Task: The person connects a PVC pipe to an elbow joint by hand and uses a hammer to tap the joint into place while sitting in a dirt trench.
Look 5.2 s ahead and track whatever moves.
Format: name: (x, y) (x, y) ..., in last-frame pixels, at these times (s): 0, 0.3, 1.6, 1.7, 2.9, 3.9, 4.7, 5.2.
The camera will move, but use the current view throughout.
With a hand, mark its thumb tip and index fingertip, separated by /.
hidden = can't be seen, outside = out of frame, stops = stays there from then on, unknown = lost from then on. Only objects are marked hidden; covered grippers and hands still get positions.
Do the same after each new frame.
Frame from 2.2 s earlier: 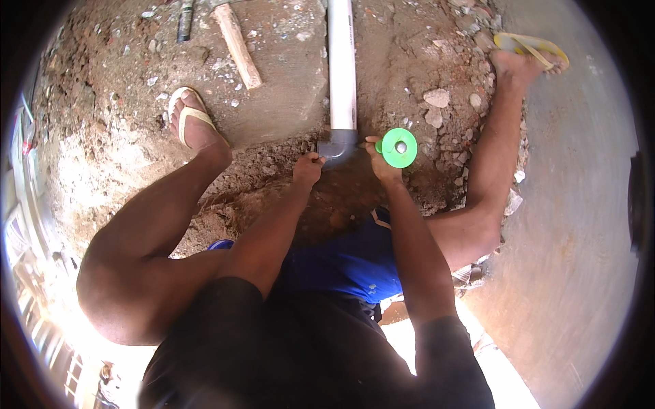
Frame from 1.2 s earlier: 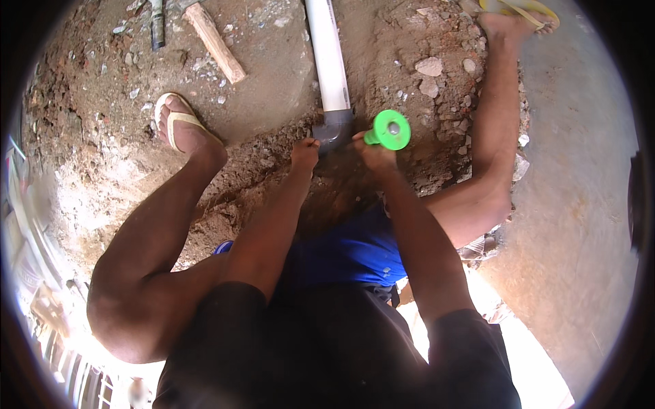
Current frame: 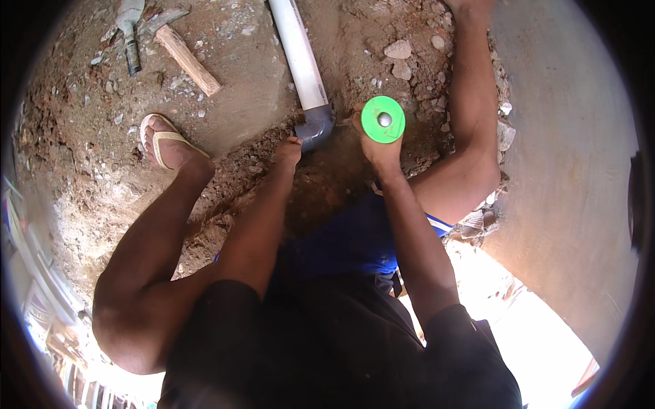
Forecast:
chisel with green hand guard: (379, 120) (372, 126) (364, 155) (365, 153) (352, 123) (361, 150) (369, 133) (381, 148)
wooden-handled hammer: (184, 57) (184, 57) (184, 57) (184, 57) (184, 57) (205, 42) (388, 123) (469, 155)
left hand: (305, 141)/(304, 142) (304, 142)/(303, 141) (304, 140)/(304, 140) (300, 141)/(301, 140) (282, 123)/(281, 115) (370, 141)/(361, 124) (374, 140)/(368, 127) (375, 158)/(377, 139)
right hand: (361, 120)/(364, 113) (351, 128)/(353, 121) (337, 151)/(343, 147) (339, 150)/(346, 146) (332, 134)/(342, 119) (205, 51)/(219, 34) (361, 113)/(380, 89) (422, 169)/(439, 120)

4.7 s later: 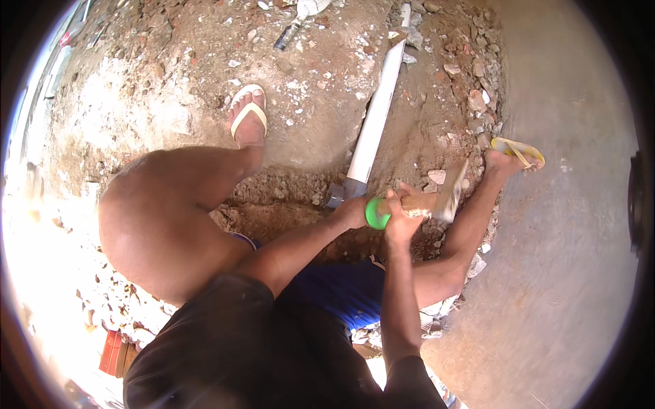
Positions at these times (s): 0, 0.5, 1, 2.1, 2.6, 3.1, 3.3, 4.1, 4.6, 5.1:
chisel with green hand guard: (375, 213) (380, 227) (386, 231) (386, 210) (379, 234) (378, 217) (380, 216) (385, 220) (381, 230) (383, 222)
wooden-handled hammer: (422, 203) (471, 225) (436, 236) (437, 247) (398, 237) (445, 252) (505, 281) (411, 245) stops
left hand: (377, 219)/(375, 208) (372, 231)/(380, 219) (378, 237)/(389, 220) (381, 215)/(383, 203) (379, 235)/(377, 233) (376, 216)/(371, 217) (378, 215)/(375, 215) (379, 223)/(382, 221) (378, 232)/(376, 228) (370, 224)/(372, 220)
right hand: (402, 192)/(418, 184) (434, 234)/(451, 213) (419, 245)/(427, 233) (411, 236)/(420, 239) (384, 237)/(387, 237) (429, 254)/(436, 248) (476, 259)/(486, 259) (397, 248)/(402, 243) stops

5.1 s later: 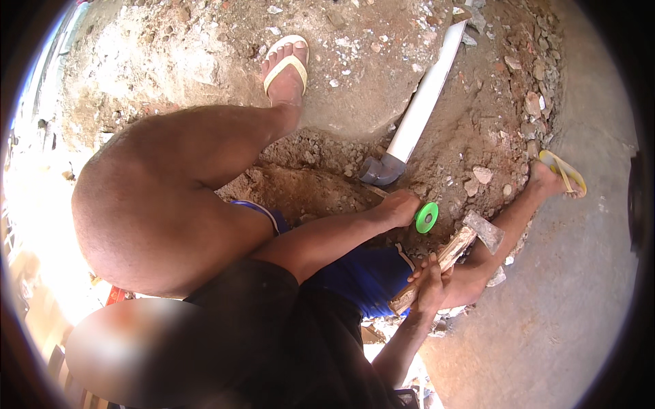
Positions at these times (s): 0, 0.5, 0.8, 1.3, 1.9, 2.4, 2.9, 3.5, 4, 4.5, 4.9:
chisel with green hand guard: (422, 215) (417, 186) (409, 186) (412, 191) (381, 179) (386, 192) (380, 159) (343, 130) (359, 95) (308, 113) (316, 131)
wooden-handled hammer: (447, 256) (519, 273) (413, 222) (424, 219) (420, 230) (420, 224) (423, 231) (410, 208) (432, 125) (427, 127) (425, 140)
left hand: (408, 213)/(410, 210) (413, 193)/(411, 184) (409, 194)/(406, 187) (413, 202)/(409, 192) (387, 170)/(393, 173) (387, 202)/(393, 193) (396, 192)/(403, 182) (370, 132)/(362, 128) (388, 82)/(378, 85) (329, 98)/(321, 106) (332, 111)/(332, 118)
right hand: (434, 256)/(440, 248) (500, 265)/(507, 259) (413, 230)/(421, 226) (409, 224)/(411, 220) (408, 233)/(411, 227) (416, 221)/(415, 216) (424, 224)/(422, 221) (395, 205)/(400, 204) (425, 130)/(431, 119) (422, 121)/(421, 114) (367, 184)/(374, 155)

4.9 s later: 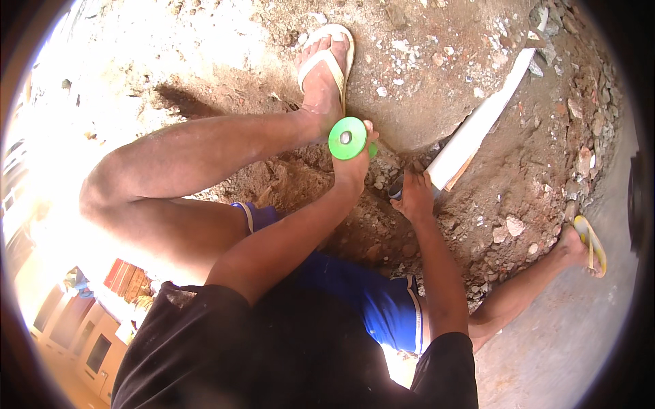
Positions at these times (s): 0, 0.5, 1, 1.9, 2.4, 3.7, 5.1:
chisel with green hand guard: (351, 141) (369, 145) (352, 153) (402, 147) (509, 238) (451, 201) (452, 231)
left hand: (372, 123)/(372, 128) (384, 133)/(380, 138) (368, 149)/(361, 145) (402, 168)/(396, 151) (410, 161)/(412, 144) (387, 174)/(385, 168) (394, 174)/(388, 167)
right hand: (395, 200)/(409, 171) (399, 205)/(411, 178) (399, 204)/(410, 182) (369, 190)/(387, 170) (487, 234)/(495, 228) (437, 201)/(454, 193) (445, 213)/(444, 216)

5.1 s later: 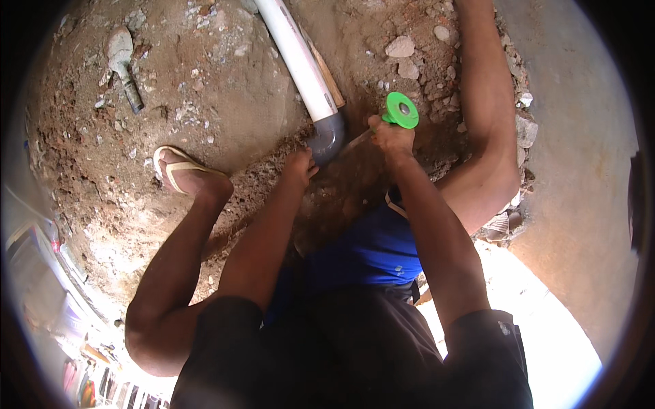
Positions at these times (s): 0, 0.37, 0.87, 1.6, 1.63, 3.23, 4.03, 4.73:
chisel with green hand guard: (392, 118) (390, 127) (379, 134) (373, 129) (377, 131) (374, 132) (398, 133) (385, 148)
right hand: (365, 118)/(373, 118) (368, 123)/(373, 125) (361, 126)/(373, 125) (353, 129)/(367, 127) (354, 132)/(367, 129) (380, 125)/(394, 107) (405, 125)/(425, 95) (399, 138)/(410, 141)

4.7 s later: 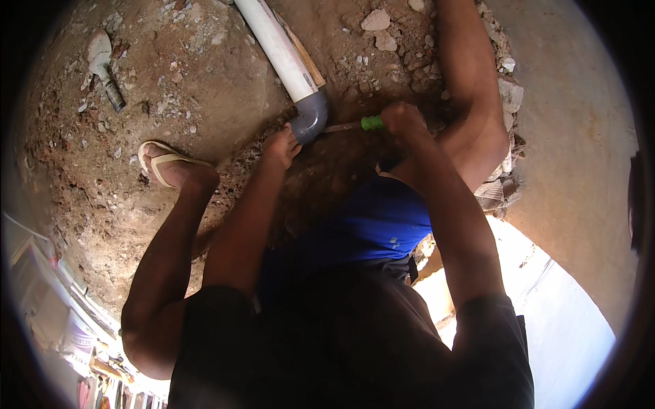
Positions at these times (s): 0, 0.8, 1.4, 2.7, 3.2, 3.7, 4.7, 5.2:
chisel with green hand guard: (368, 124) (363, 106) (360, 109) (363, 114) (345, 131) (348, 132) (366, 124) (373, 133)
left hand: (289, 123)/(296, 129) (288, 126)/(297, 129) (284, 121)/(294, 131) (281, 118)/(297, 127) (282, 118)/(298, 127) (279, 119)/(297, 129) (302, 146)/(295, 134) (312, 151)/(304, 149)
right hand: (382, 112)/(392, 115) (368, 102)/(387, 83) (372, 101)/(376, 105) (366, 125)/(380, 125) (352, 128)/(367, 123) (353, 131)/(364, 131) (386, 124)/(399, 108) (391, 134)/(405, 109)

